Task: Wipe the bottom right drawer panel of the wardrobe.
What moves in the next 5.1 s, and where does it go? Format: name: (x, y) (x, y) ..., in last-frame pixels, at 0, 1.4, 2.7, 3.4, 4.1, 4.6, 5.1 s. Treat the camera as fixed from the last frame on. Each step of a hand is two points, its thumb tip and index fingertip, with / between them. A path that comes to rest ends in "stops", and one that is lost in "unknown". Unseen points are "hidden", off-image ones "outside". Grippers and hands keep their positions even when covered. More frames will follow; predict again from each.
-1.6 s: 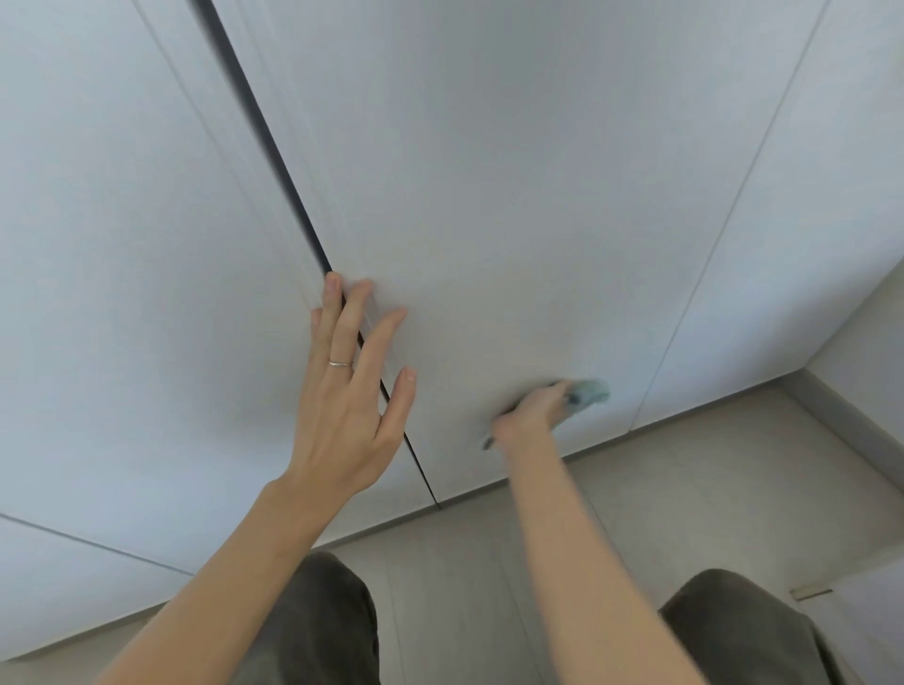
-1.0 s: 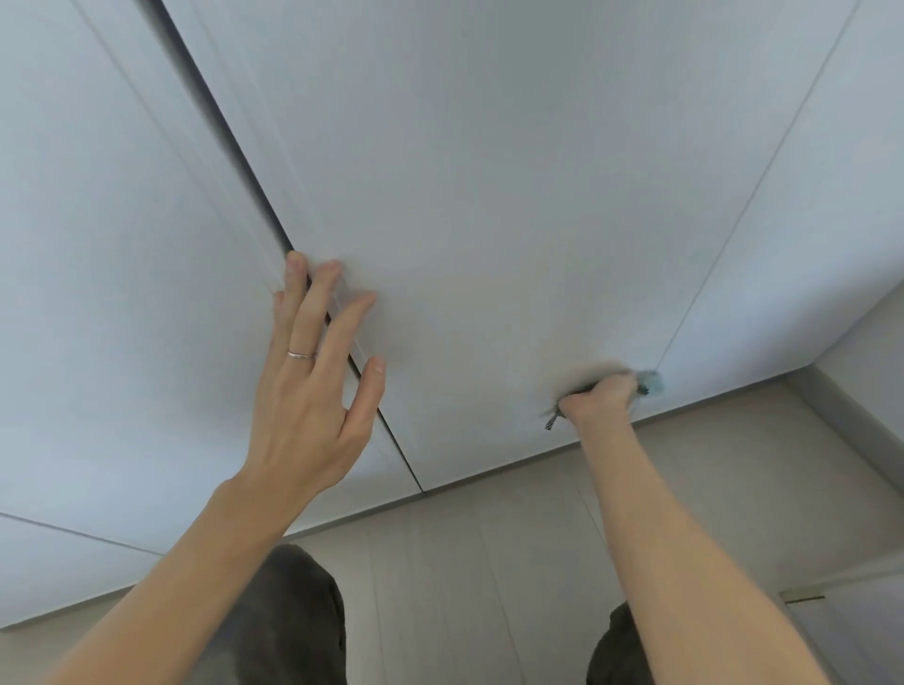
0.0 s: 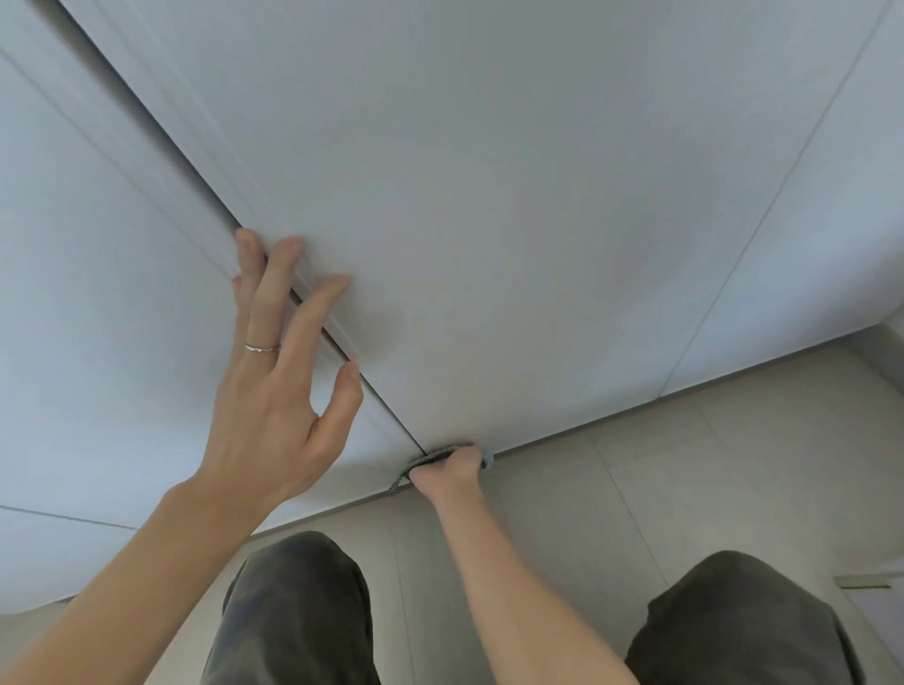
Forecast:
teal cleaning cloth: (452, 456) (467, 415) (613, 196) (509, 114) outside hidden hidden
left hand: (341, 352)/(339, 287) (374, 365)/(354, 294) (335, 351)/(319, 268) (288, 351)/(251, 236) outside unknown
right hand: (453, 434)/(435, 407) (470, 379)/(439, 358) (555, 180)/(670, 176) (398, 142)/(499, 25) (129, 63)/outside unknown

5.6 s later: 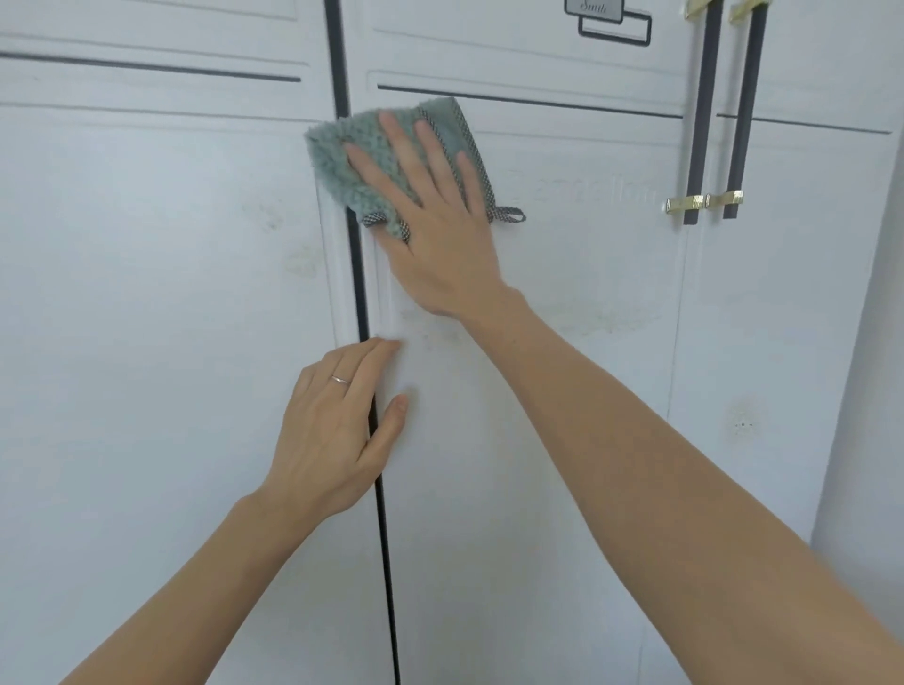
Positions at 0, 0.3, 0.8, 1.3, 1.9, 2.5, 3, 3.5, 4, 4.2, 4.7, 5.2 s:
teal cleaning cloth: (403, 165) (632, 161) (646, 290) (662, 284) (666, 288) (717, 267) (748, 232) (750, 193) (802, 196) (762, 207) (759, 248) (828, 254)
left hand: (395, 392)/(390, 345) (396, 375)/(394, 329) (427, 360)/(424, 319) (528, 352)/(520, 316) (613, 312)/(599, 279) (685, 281)/(669, 250) (709, 282)/(697, 244) (735, 275)/(732, 223) (731, 292)/(737, 227) (721, 296)/(740, 228) (708, 285)/(712, 238) (686, 298)/(689, 258)
right hand: (379, 218)/(367, 151) (597, 169)/(642, 142) (616, 296)/(656, 272) (640, 303)/(666, 260) (636, 310)/(650, 261) (686, 288)/(706, 241) (719, 253)/(731, 209) (729, 221)/(731, 174) (764, 210)/(787, 166) (743, 232)/(750, 185) (729, 270)/(740, 224) (801, 250)/(833, 223)

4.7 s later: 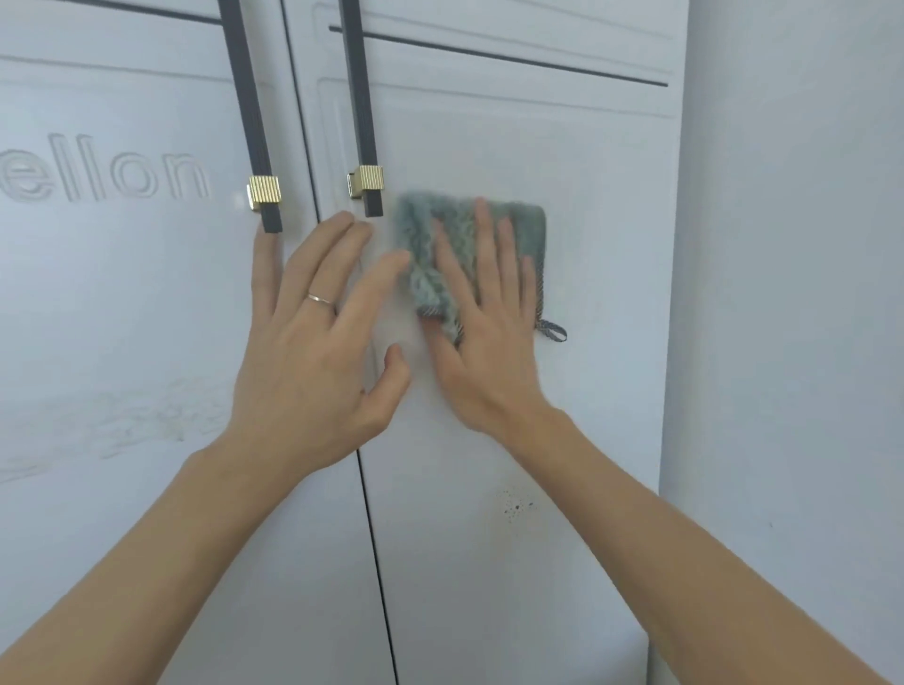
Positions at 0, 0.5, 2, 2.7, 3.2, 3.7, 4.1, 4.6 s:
teal cleaning cloth: (472, 263) (590, 263) (386, 512) (390, 530) (585, 445) (622, 468) (439, 612) (635, 503)
left hand: (386, 331)/(380, 252) (340, 359)/(342, 289) (340, 362)/(341, 298) (347, 362)/(343, 298) (341, 362)/(337, 295) (339, 363)/(339, 293) (335, 364)/(337, 294) (345, 365)/(339, 300)
right hand: (429, 301)/(442, 225) (551, 259)/(594, 217) (363, 560)/(347, 491) (371, 584)/(347, 520) (553, 447)/(605, 434) (595, 471)/(638, 451) (385, 611)/(459, 581) (612, 488)/(646, 497)

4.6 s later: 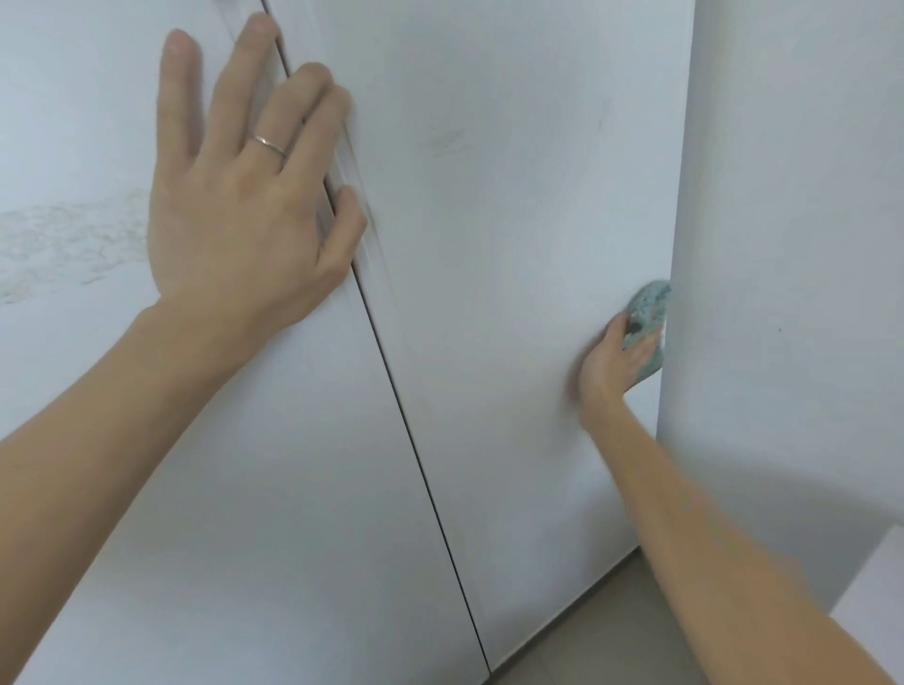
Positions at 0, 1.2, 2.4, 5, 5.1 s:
teal cleaning cloth: (646, 329) (589, 434) (562, 542) (567, 580) (517, 620)
left hand: (327, 166)/(306, 88) (424, 433)/(426, 362) (428, 489)/(446, 403) (476, 545)/(487, 527) (477, 547)/(487, 527)
right hand: (623, 316)/(657, 324) (562, 422)/(605, 429) (546, 518)/(566, 535) (536, 588)/(561, 587) (504, 605)/(542, 612)

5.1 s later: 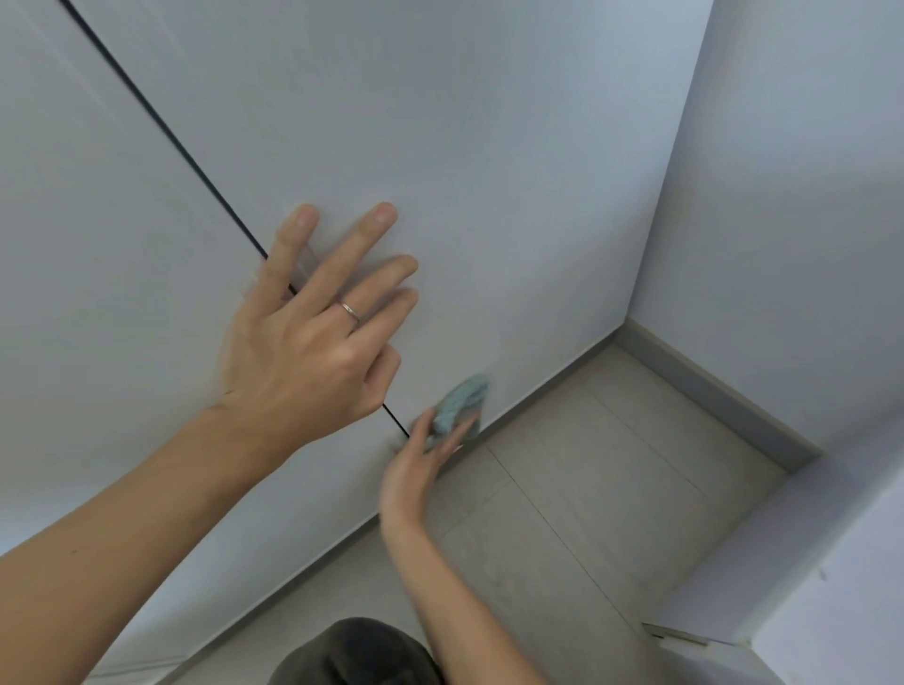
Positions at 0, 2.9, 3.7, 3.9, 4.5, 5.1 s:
teal cleaning cloth: (456, 412) (494, 31) hidden hidden hidden hidden
left hand: (368, 312)/(386, 284) outside unknown
right hand: (437, 398)/(489, 402) outside unknown

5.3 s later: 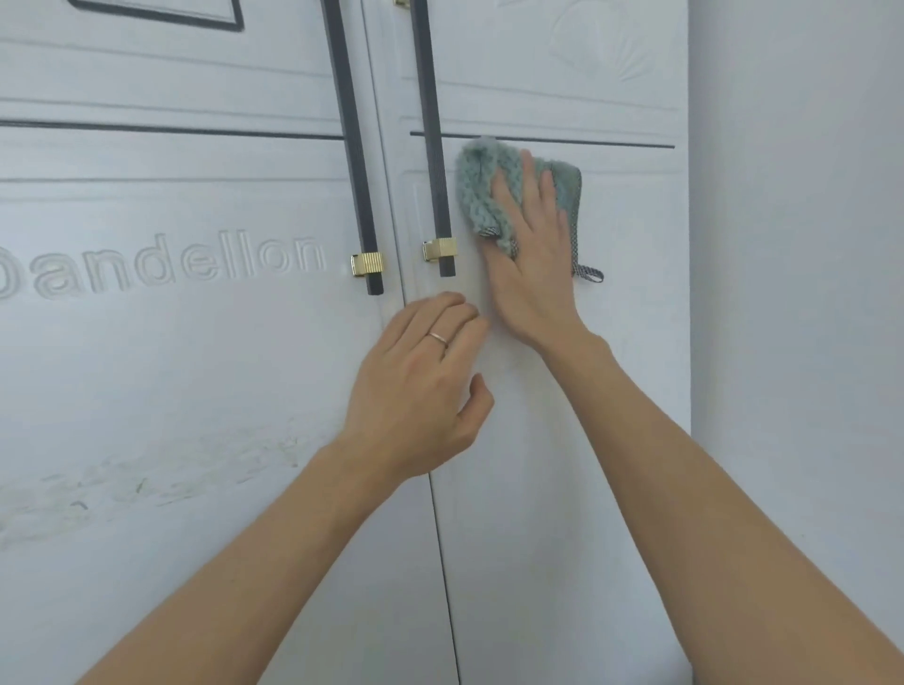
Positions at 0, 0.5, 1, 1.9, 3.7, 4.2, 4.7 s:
teal cleaning cloth: (518, 205) (596, 453) (625, 252) (673, 300) outside outside (536, 602)
left hand: (465, 367)/(469, 324) (485, 385)/(481, 334) (502, 360)/(499, 319) (507, 362)/(501, 315) (501, 679)/(488, 667) (496, 679)/(484, 674) (484, 647)/(491, 610)
right hand: (488, 229)/(498, 174) (568, 470)/(591, 417) (597, 268)/(622, 219) (646, 307)/(681, 277) outside unknown

